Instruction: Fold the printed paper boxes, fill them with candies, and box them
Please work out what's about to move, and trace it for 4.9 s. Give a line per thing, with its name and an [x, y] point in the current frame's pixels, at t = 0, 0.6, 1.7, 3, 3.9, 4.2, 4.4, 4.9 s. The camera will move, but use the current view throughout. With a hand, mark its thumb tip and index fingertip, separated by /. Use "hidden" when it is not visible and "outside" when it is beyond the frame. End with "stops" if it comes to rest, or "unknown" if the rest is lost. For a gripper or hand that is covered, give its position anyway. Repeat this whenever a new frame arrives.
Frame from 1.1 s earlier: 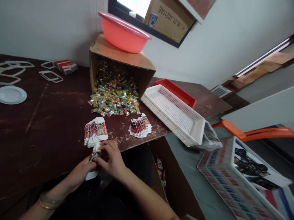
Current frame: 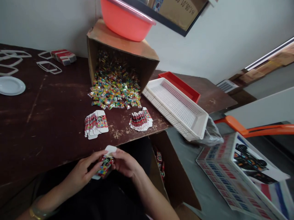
colorful printed paper box: [105, 164] [85, 187] [82, 168] [94, 159] [96, 156] [99, 156] [99, 155] [159, 169]
left hand: [103, 163]/[108, 153] [88, 172]/[96, 157] [82, 168]/[87, 159] [98, 154]/[101, 154] [95, 156]/[100, 149] [102, 159]/[108, 152] [102, 157]/[108, 152] [101, 153]/[107, 149]
right hand: [112, 155]/[110, 154] [88, 174]/[85, 171] [112, 131]/[114, 123] [97, 154]/[96, 151] [100, 153]/[95, 149] [106, 151]/[103, 149] [107, 152]/[104, 148] [154, 156]/[149, 156]

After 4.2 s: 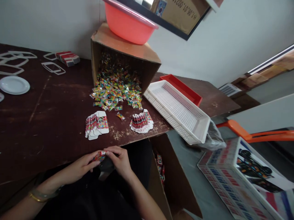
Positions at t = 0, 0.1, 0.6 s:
colorful printed paper box: [99, 157] [99, 156] [159, 173]
left hand: [102, 160]/[108, 153] [101, 158]/[107, 153] [100, 154]/[107, 150]
right hand: [105, 152]/[103, 150] [107, 153]/[103, 149] [153, 159]/[148, 159]

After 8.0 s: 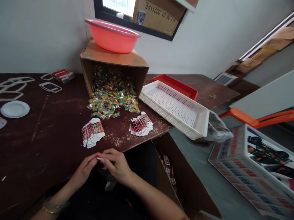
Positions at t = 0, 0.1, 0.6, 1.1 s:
colorful printed paper box: [100, 160] [100, 164] [108, 168] hidden
left hand: [98, 158]/[102, 156] [100, 161]/[105, 156] [110, 164]/[115, 157] [101, 160]/[105, 157]
right hand: [100, 162]/[96, 155] [102, 158]/[99, 154] [115, 162]/[110, 156] [117, 142]/[113, 136]

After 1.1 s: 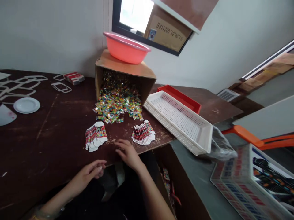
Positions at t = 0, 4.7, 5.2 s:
colorful printed paper box: [102, 131] hidden [104, 194]

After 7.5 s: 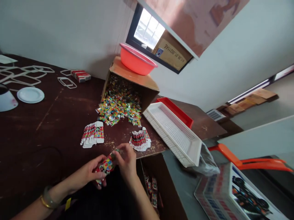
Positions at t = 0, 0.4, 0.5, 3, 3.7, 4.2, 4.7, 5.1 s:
colorful printed paper box: [105, 167] [101, 172] [100, 172] hidden hidden hidden hidden hidden
colorful printed paper box: [147, 135] [147, 135] [147, 135] [147, 135] [148, 135] [106, 157] [106, 177] [107, 179]
left hand: [107, 173]/[111, 160] [104, 159]/[109, 166] [105, 161]/[110, 168] [72, 208]/[82, 194] [125, 159]/[127, 160] [113, 162]/[116, 156] [112, 179]/[111, 181] [114, 187]/[110, 190]
right hand: [114, 152]/[117, 150] [111, 164]/[109, 157] [108, 167]/[107, 159] [109, 193]/[104, 185] [148, 136]/[150, 135] [109, 168]/[111, 155] [109, 171]/[108, 173] [111, 177]/[109, 178]

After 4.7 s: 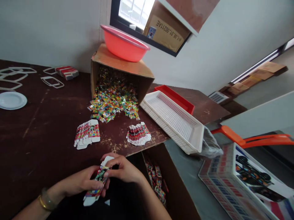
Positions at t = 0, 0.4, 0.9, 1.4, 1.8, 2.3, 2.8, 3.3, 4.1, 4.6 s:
colorful printed paper box: [99, 180] [100, 182] [107, 184] [107, 198] [107, 201] [100, 197] [93, 193] [76, 166] [94, 172] [96, 171]
left hand: [106, 181]/[106, 182] [109, 189]/[107, 190] [102, 180]/[102, 165] [100, 190]/[104, 179] [102, 187]/[102, 178] [97, 191]/[107, 181] [96, 182]/[102, 171] [80, 170]/[80, 161] [98, 178]/[101, 164] [99, 161]/[105, 167]
right hand: [101, 174]/[101, 175] [103, 180]/[103, 180] [118, 172]/[116, 175] [118, 185]/[108, 180] [108, 196]/[105, 186] [101, 184]/[98, 184] [109, 146]/[105, 142] [103, 155]/[106, 141] [107, 161]/[107, 161] [107, 164]/[104, 161]

